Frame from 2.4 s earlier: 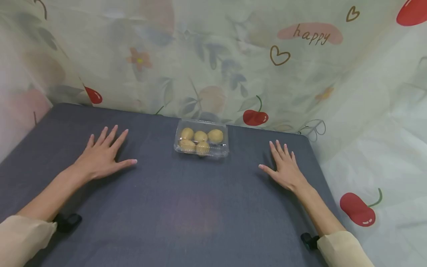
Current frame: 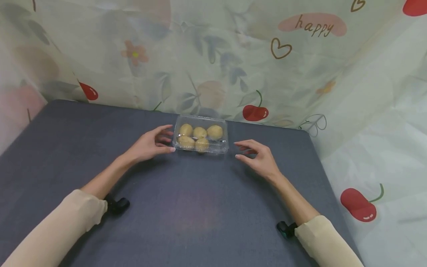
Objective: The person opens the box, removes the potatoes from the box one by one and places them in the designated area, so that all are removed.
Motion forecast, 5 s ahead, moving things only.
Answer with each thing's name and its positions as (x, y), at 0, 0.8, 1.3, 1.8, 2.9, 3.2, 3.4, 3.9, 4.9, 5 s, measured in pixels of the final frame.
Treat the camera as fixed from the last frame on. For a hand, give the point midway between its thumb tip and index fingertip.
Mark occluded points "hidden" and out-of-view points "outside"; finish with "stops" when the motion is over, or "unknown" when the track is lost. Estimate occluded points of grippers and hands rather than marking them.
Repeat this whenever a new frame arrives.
clear plastic box lid: (201, 133) (201, 133) (201, 133) (201, 133) (201, 132) (201, 131) (201, 130) (202, 130) (204, 123) (203, 123)
right hand: (235, 150) (227, 150) (225, 150) (225, 150) (224, 149) (225, 147) (226, 146) (226, 145) (231, 134) (231, 133)

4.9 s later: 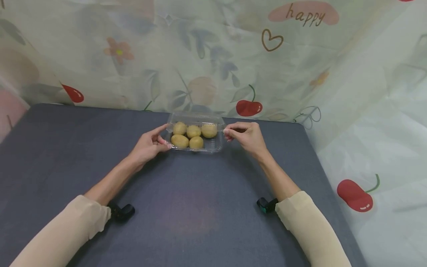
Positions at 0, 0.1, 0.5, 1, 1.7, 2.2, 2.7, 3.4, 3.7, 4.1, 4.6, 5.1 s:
clear plastic box lid: (195, 122) (195, 121) (196, 115) (197, 108) (197, 100) (199, 96) stops
right hand: (224, 132) (224, 130) (225, 124) (225, 114) (225, 99) (226, 92) (227, 90) (221, 106) (218, 114) (215, 122) (211, 126) (207, 130)

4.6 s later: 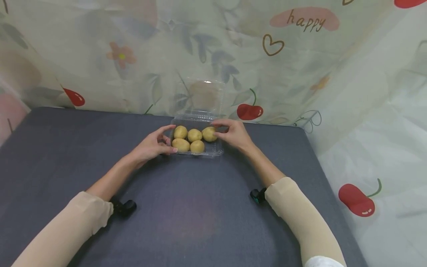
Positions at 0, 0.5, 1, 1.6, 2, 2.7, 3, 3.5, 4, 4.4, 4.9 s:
small yellow potato: (209, 134) (209, 134) (210, 137) (210, 138) (209, 135) (216, 127) (221, 126) (228, 125) (234, 123) (242, 123) (244, 125)
right hand: (212, 130) (208, 134) (207, 137) (205, 138) (206, 134) (212, 127) (217, 126) (225, 125) (232, 124) (239, 123) (241, 125)

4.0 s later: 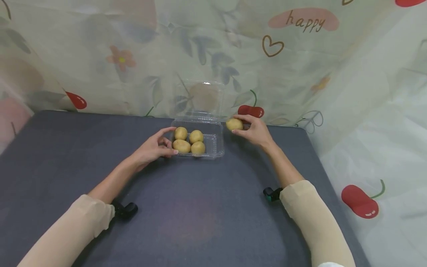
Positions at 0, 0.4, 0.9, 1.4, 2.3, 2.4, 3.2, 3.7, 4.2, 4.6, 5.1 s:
small yellow potato: (234, 125) (242, 124) (244, 127) stops
right hand: (232, 125) (239, 124) (242, 126) (241, 128) (239, 122) (236, 122) (213, 126) (202, 131) (197, 132) (193, 134) (192, 135)

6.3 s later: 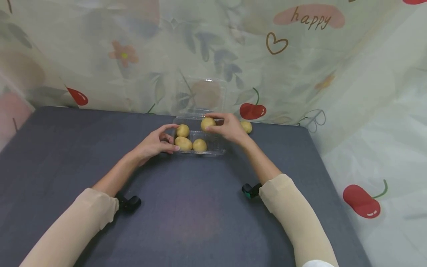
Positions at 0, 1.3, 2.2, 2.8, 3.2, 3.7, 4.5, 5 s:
small yellow potato: (208, 125) (242, 120) (261, 118) (262, 125) (260, 128) stops
right hand: (205, 124) (238, 118) (258, 116) (260, 122) (258, 126) (261, 125) (263, 123) (257, 124)

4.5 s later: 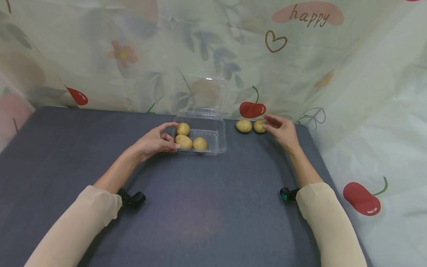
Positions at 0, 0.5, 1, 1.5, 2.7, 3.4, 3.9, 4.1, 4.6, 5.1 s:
right hand: (263, 122) (257, 123) (246, 126) (231, 130) (205, 137) (199, 139) (198, 142) (198, 142) (197, 141) (201, 137)

